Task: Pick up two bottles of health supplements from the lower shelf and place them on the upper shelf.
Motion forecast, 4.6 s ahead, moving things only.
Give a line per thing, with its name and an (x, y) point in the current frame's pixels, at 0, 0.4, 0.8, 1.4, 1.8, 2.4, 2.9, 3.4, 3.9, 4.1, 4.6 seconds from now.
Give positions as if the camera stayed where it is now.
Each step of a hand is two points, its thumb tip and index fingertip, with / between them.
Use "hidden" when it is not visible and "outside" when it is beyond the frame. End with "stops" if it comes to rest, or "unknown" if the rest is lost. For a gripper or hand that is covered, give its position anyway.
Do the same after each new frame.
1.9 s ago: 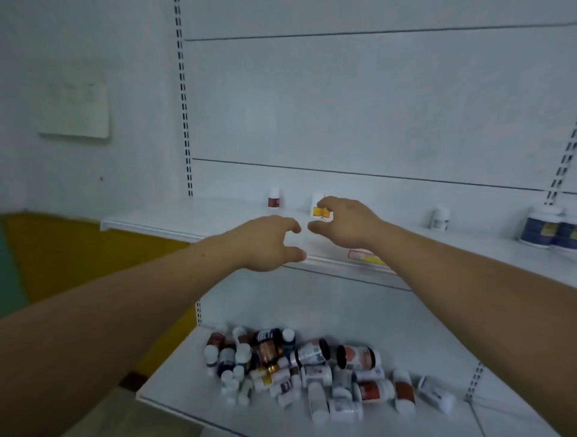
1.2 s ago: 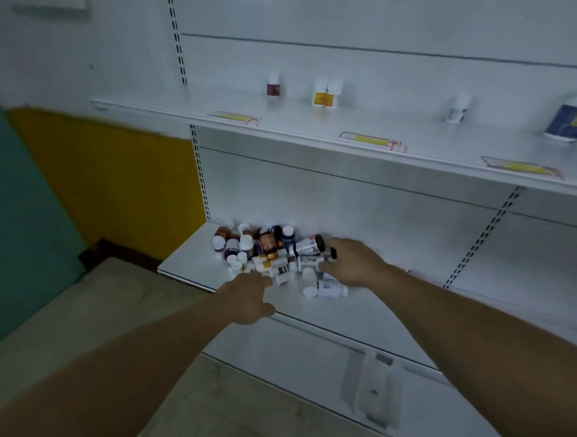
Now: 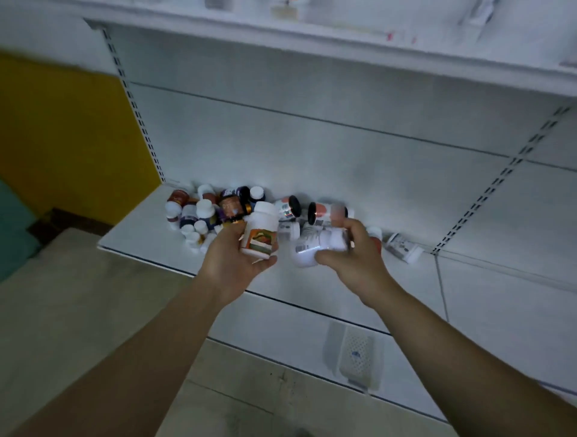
white bottle with orange and green label: (261, 232) (207, 190) hidden hidden hidden hidden hidden hidden hidden hidden hidden
white bottle with blue stripe label: (322, 245) (384, 232) hidden hidden hidden hidden hidden hidden outside outside outside
left hand: (253, 225)/(270, 223) (172, 168)/(222, 168) unknown
right hand: (315, 252)/(327, 224) (398, 166)/(383, 157) unknown

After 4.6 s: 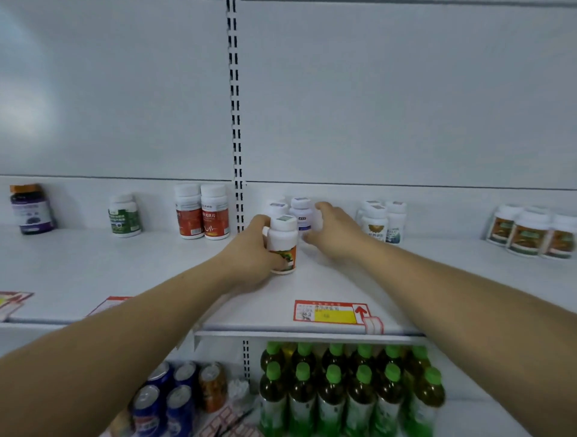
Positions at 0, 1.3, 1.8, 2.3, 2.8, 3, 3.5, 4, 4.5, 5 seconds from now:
white bottle with orange and green label: (282, 244) (554, 248) (564, 245) hidden hidden hidden hidden hidden hidden hidden
left hand: (290, 261)/(278, 222) (564, 265)/(529, 229) outside/(526, 227) (454, 309)/(406, 253) outside outside outside outside outside outside
right hand: (302, 234)/(314, 205) outside/(567, 260) outside (418, 228)/(405, 195) outside outside outside outside outside outside

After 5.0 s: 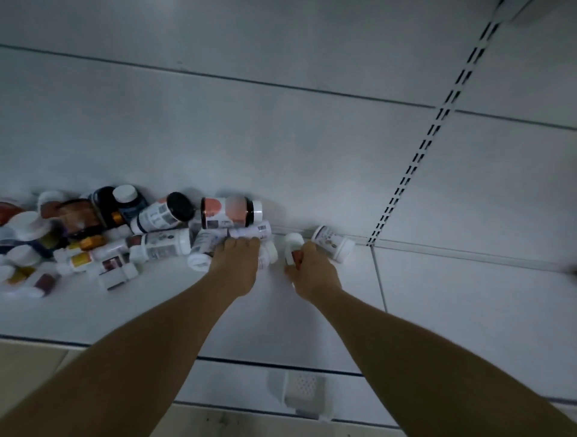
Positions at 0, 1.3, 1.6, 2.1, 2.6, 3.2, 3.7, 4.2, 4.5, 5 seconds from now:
white bottle with red heartbeat label: (264, 254) hidden hidden hidden hidden hidden outside outside outside outside
white bottle with red heartbeat label: (295, 253) hidden hidden hidden hidden hidden outside outside outside outside

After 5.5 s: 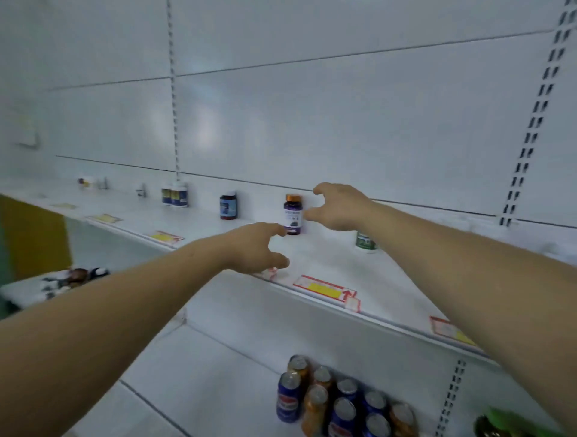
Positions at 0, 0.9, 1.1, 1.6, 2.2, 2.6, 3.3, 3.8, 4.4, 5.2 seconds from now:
small white bottle with yellow label: hidden hidden hidden hidden hidden (19, 279) outside outside (18, 182) (72, 181)
small white bottle with yellow label: hidden hidden hidden hidden hidden (52, 285) outside outside (43, 182) (77, 182)
left hand: (291, 258)/(287, 228) outside outside outside/(1, 279) (32, 293)/(45, 286) (26, 284)/(23, 278) outside outside (23, 188)/(28, 178) (74, 187)/(76, 182)
right hand: (302, 211)/(314, 189) outside/(10, 264) (8, 274)/(29, 270) (18, 275)/(37, 269) (56, 297)/(65, 287) (51, 287)/(62, 281) outside outside (43, 181)/(55, 175) (78, 184)/(87, 181)

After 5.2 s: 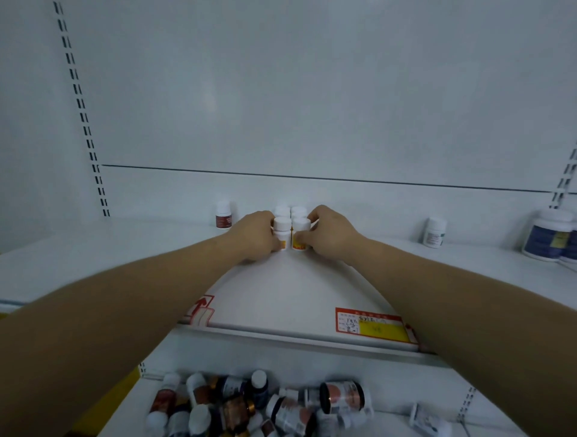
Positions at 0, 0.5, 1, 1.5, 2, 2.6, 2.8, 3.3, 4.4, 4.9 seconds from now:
small white bottle with maroon label: outside outside outside outside outside outside outside outside outside (185, 253)
wide white bottle with grey label: outside outside outside outside outside outside outside outside outside (290, 266)
left hand: (282, 243)/(276, 232) (278, 247)/(266, 222) (195, 434)/(183, 352) outside outside outside outside outside outside (187, 265)/(194, 232)
right hand: (296, 236)/(308, 225) (294, 226)/(312, 210) (203, 331)/(223, 273) outside outside outside/(314, 429) outside outside outside (278, 229)/(278, 214)

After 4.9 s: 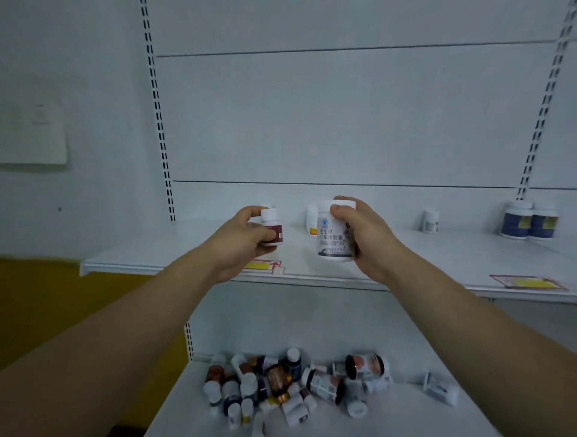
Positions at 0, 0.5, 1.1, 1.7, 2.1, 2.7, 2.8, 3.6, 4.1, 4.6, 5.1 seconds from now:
small white bottle with maroon label: (271, 226) (278, 229) (275, 218) (276, 215) (276, 215) hidden hidden hidden hidden hidden hidden
wide white bottle with grey label: (336, 231) (322, 232) (319, 229) (338, 222) (550, 239) hidden hidden outside outside outside outside
left hand: (273, 234)/(274, 215) (281, 237)/(280, 217) (272, 222)/(273, 205) (322, 239)/(316, 212) (561, 267)/(532, 234) unknown
right hand: (330, 208)/(326, 201) (312, 217)/(320, 206) (312, 221)/(321, 203) (331, 207)/(344, 194) (551, 219)/(550, 213) unknown

